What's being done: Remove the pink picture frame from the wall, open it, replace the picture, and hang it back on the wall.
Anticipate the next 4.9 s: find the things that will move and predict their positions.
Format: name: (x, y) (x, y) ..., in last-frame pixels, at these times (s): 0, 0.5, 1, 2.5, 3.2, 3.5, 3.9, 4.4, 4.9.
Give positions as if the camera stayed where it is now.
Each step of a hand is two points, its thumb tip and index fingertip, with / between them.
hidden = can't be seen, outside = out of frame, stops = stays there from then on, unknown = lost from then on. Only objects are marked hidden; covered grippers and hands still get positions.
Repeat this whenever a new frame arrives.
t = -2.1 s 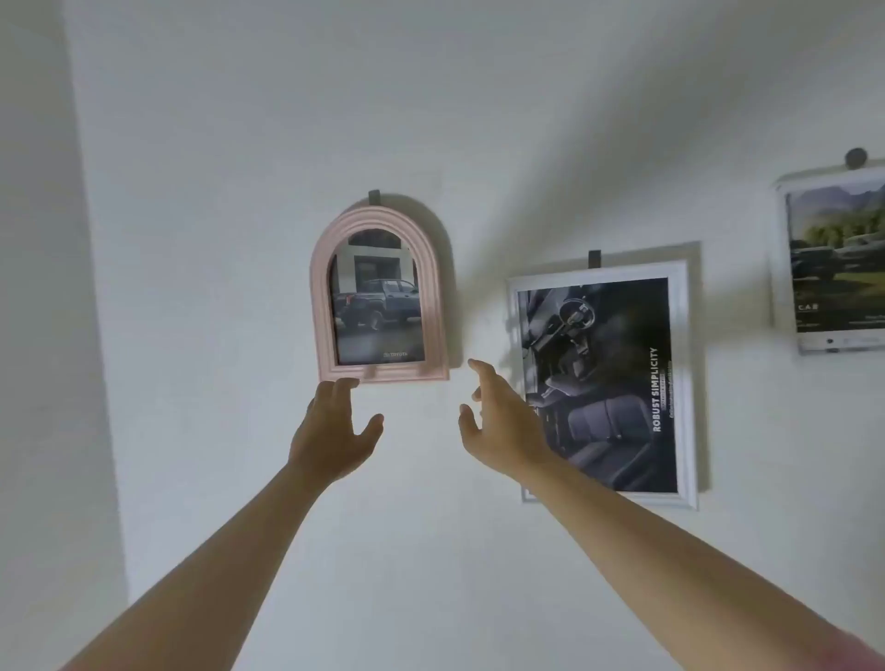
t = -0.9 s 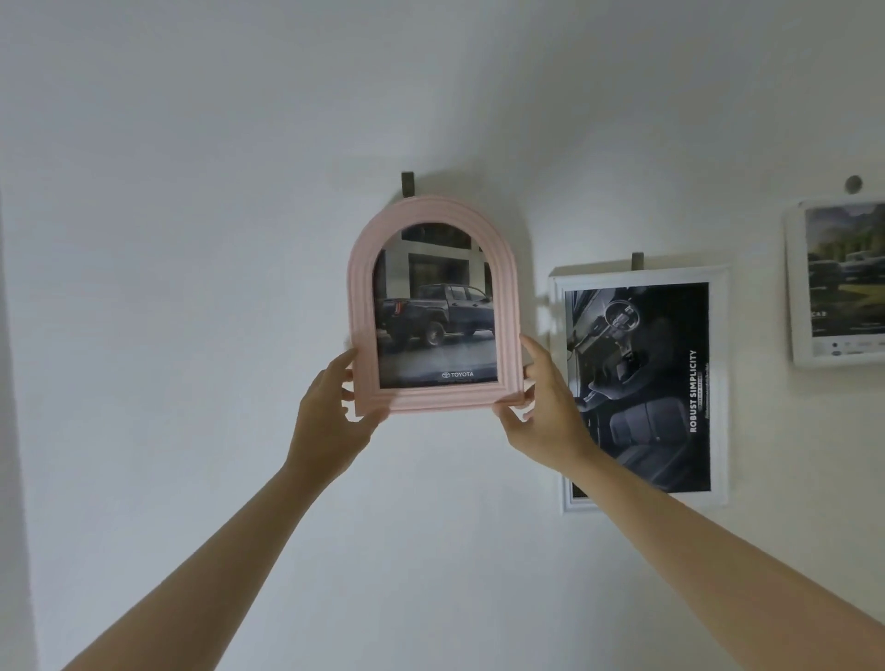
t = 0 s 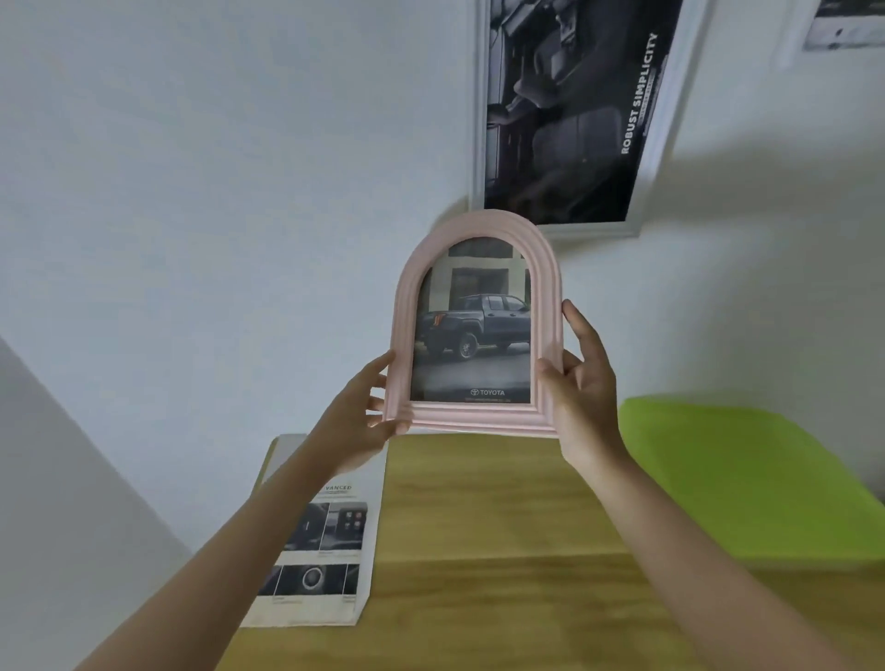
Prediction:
pink arched picture frame: (474, 325) (541, 441) (545, 458) (517, 587) stops
dark Toyota pickup picture with stained white back: (473, 322) (540, 442) hidden hidden hidden hidden hidden hidden hidden
left hand: (411, 421)/(398, 350) (555, 433)/(538, 377) (561, 434)/(550, 397) outside/(453, 605) outside/(454, 617) outside/(449, 616) outside/(451, 612) outside/(446, 607) outside/(452, 598)
right hand: (544, 361)/(562, 305) (555, 461)/(559, 422) (537, 513)/(544, 462) (553, 626)/(574, 572) (528, 568)/(543, 523) (489, 535)/(496, 493) (489, 540)/(496, 496) (494, 533)/(497, 487) (501, 531)/(505, 486)

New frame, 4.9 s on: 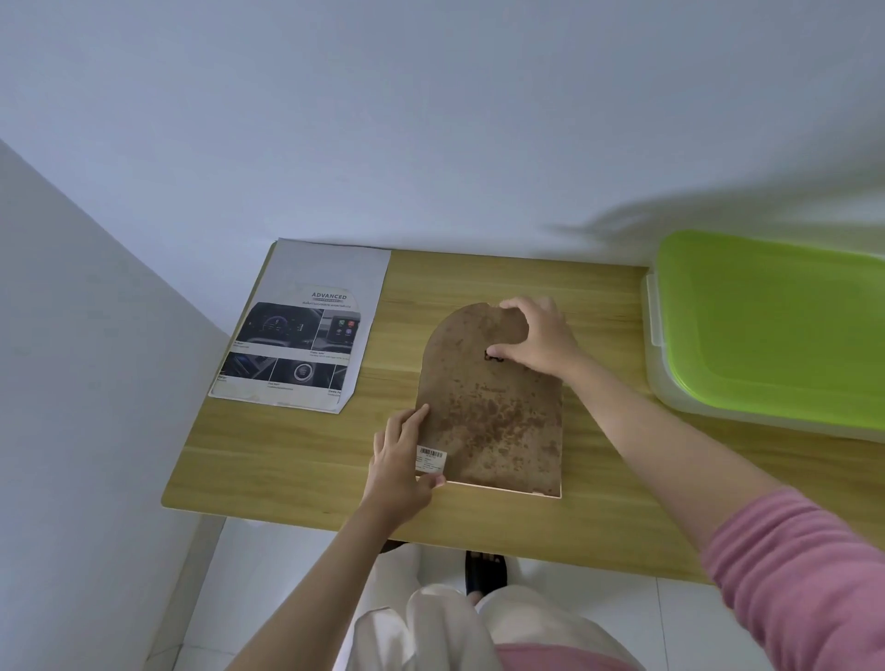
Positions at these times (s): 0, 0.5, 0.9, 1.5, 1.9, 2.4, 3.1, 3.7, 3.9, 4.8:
pink arched picture frame: (489, 408) (490, 405) (446, 391) (423, 381) stops
brown arched backing board: (489, 401) (490, 400) (446, 385) (435, 358) (543, 382) (570, 401) stops
dark Toyota pickup picture with stained white back: hidden hidden hidden hidden (422, 382) (422, 382) (422, 382) (423, 381) (422, 379) (439, 376)
left hand: (444, 476)/(424, 402) (443, 476)/(425, 403) (406, 459)/(383, 390) (389, 433)/(369, 361) (501, 457)/(475, 384) (523, 458)/(512, 432) (451, 423)/(442, 386) (388, 425)/(375, 360) (386, 424)/(375, 362) (385, 400)/(374, 352)
right hand: (486, 352)/(501, 310) (528, 462)/(559, 415) (484, 444)/(511, 401) (473, 418)/(499, 375) (591, 444)/(613, 404) (620, 464)/(634, 430) (540, 408)/(548, 379) (448, 358)/(477, 323) (449, 357)/(479, 323) (494, 388)/(505, 345)

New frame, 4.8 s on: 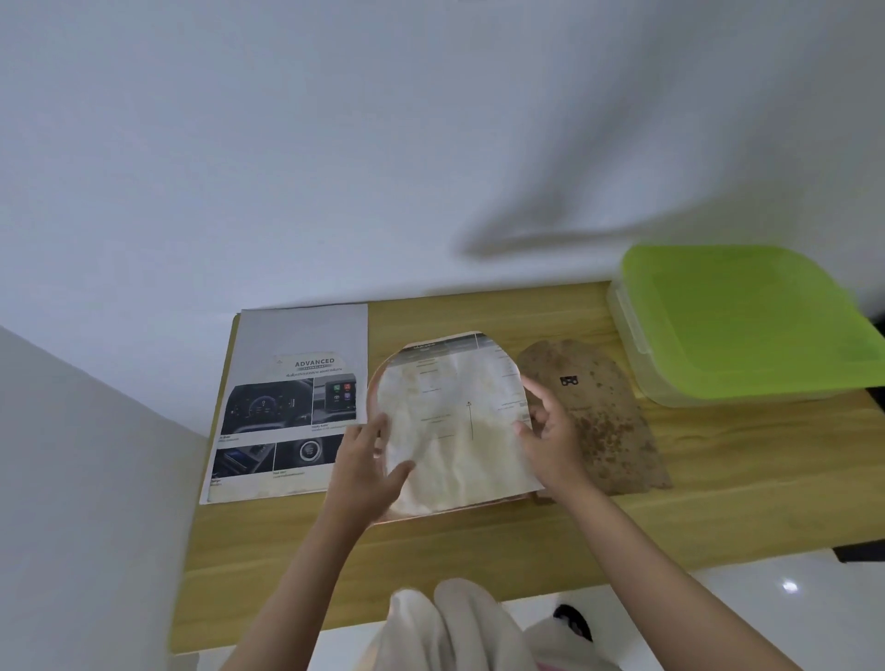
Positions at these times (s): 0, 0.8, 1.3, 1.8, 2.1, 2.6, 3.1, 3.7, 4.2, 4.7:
dark Toyota pickup picture with stained white back: (455, 425) (712, 505) (709, 476) (699, 472) (730, 470) stops
arched brochure picture with silver truck and dashboard photos: (282, 423) (282, 423) (282, 423) (282, 423) (282, 423) (282, 423) (282, 423) (290, 423) (284, 405) (372, 415)
white paper sheet: (297, 343) (297, 343) (297, 343) (297, 343) (297, 343) (297, 343) (297, 343) (297, 343) (272, 332) (307, 377)
left hand: (412, 463)/(386, 415) (695, 547)/(669, 498) (730, 561)/(699, 492) (721, 544)/(690, 487) (679, 534)/(668, 494) (376, 487)/(368, 463) (254, 447)/(236, 429) (263, 439)/(228, 416) (220, 425)/(221, 401) (284, 431)/(280, 403)
right hand: (517, 426)/(518, 381) (814, 520)/(803, 486) (776, 501)/(794, 466) (775, 498)/(792, 468) (745, 483)/(758, 456) (469, 432)/(473, 407) (337, 391)/(344, 369) (320, 397)/(330, 348) (317, 360)/(310, 321) (407, 371)/(412, 336)

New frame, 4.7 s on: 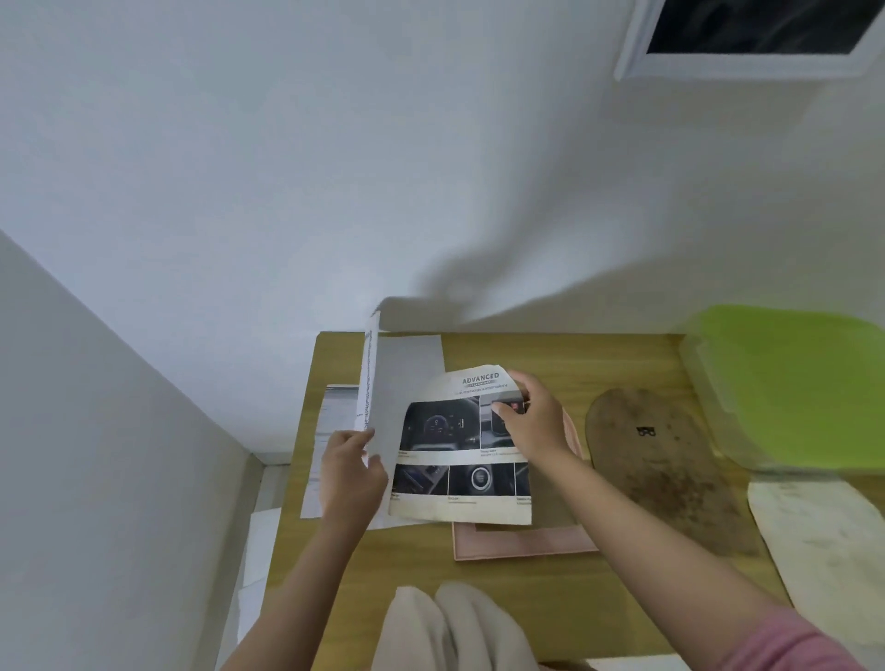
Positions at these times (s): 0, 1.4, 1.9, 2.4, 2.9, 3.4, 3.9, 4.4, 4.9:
brown arched backing board: (664, 470) (664, 470) (664, 470) (664, 470) (656, 470) (647, 463) (525, 474) (518, 468) (515, 467)
arched brochure picture with silver truck and dashboard photos: (460, 447) (522, 474) (525, 474) (521, 472) (521, 472) (521, 472) hidden hidden hidden
white paper sheet: (394, 401) (385, 428) stops
left hand: (376, 454)/(371, 425) (502, 527)/(459, 470) (507, 515)/(464, 477) (661, 510)/(612, 473) (681, 525)/(628, 487) (628, 513)/(598, 468) (506, 530)/(471, 491) (497, 520)/(462, 486) (490, 527)/(470, 490)
right hand: (497, 406)/(503, 372) (553, 450)/(557, 410) (569, 451)/(567, 416) (703, 498)/(713, 469) (711, 505)/(721, 476) (692, 489)/(710, 456) (582, 504)/(582, 459) (572, 507)/(570, 459) (575, 516)/(567, 465)

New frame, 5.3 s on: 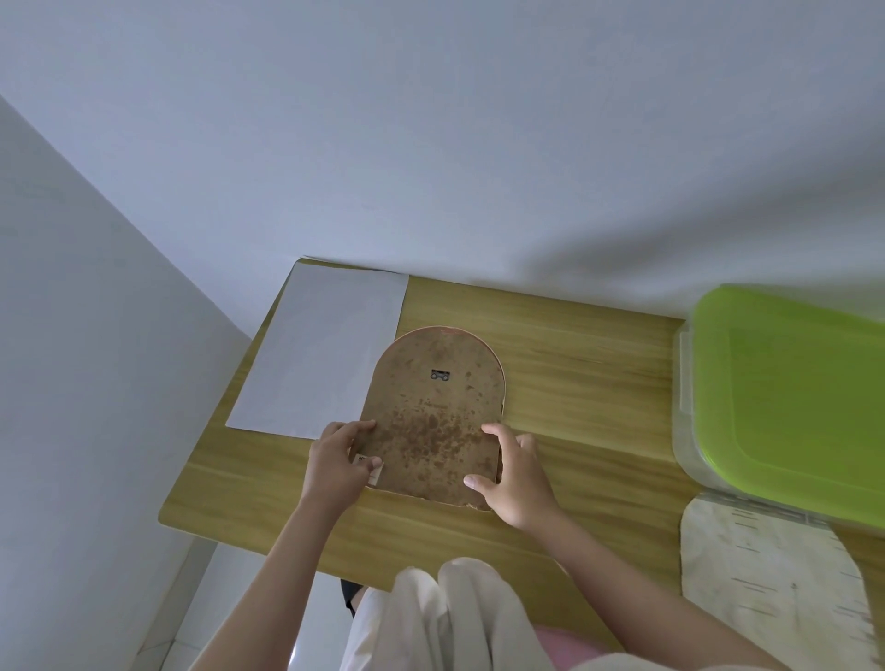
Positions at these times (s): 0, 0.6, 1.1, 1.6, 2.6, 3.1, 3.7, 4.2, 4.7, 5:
pink arched picture frame: (434, 418) (434, 418) (434, 417) (442, 414) (402, 355) (220, 189) outside hidden hidden hidden
arched brochure picture with silver truck and dashboard photos: hidden hidden hidden hidden (397, 347) (203, 178) outside hidden hidden hidden
left hand: (379, 460)/(375, 423) (379, 456)/(376, 421) (382, 465)/(374, 426) (382, 466)/(386, 418) (369, 387)/(356, 356) (168, 272)/(155, 227) outside outside outside outside
right hand: (467, 475)/(482, 427) (464, 472)/(482, 405) (465, 480)/(487, 387) (482, 476)/(488, 410) (469, 363)/(477, 314) (344, 190)/(362, 144) unknown

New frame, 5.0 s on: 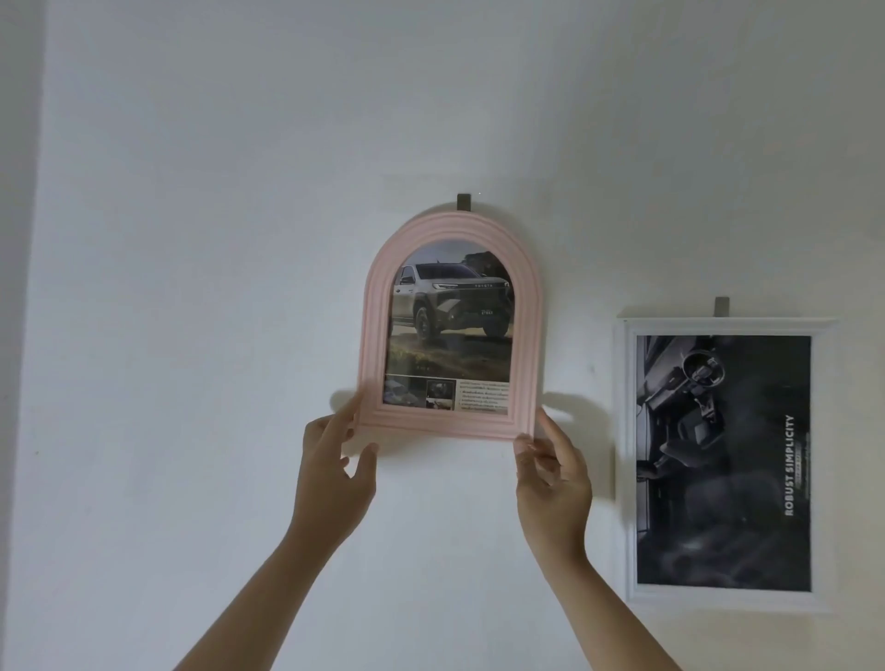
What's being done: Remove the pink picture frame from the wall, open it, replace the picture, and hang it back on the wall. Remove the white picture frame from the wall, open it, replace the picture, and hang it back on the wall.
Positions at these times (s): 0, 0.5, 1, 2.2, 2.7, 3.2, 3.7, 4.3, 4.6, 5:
white rectangular picture frame: (725, 462) (725, 462) (725, 462) outside outside outside outside outside outside outside
left hand: (372, 448)/(363, 392) (498, 621)/(476, 552) (660, 612)/(625, 531) outside outside outside outside outside outside outside
right hand: (519, 444)/(537, 410) (609, 580)/(625, 529) (807, 603)/(847, 539) outside outside outside outside outside outside outside

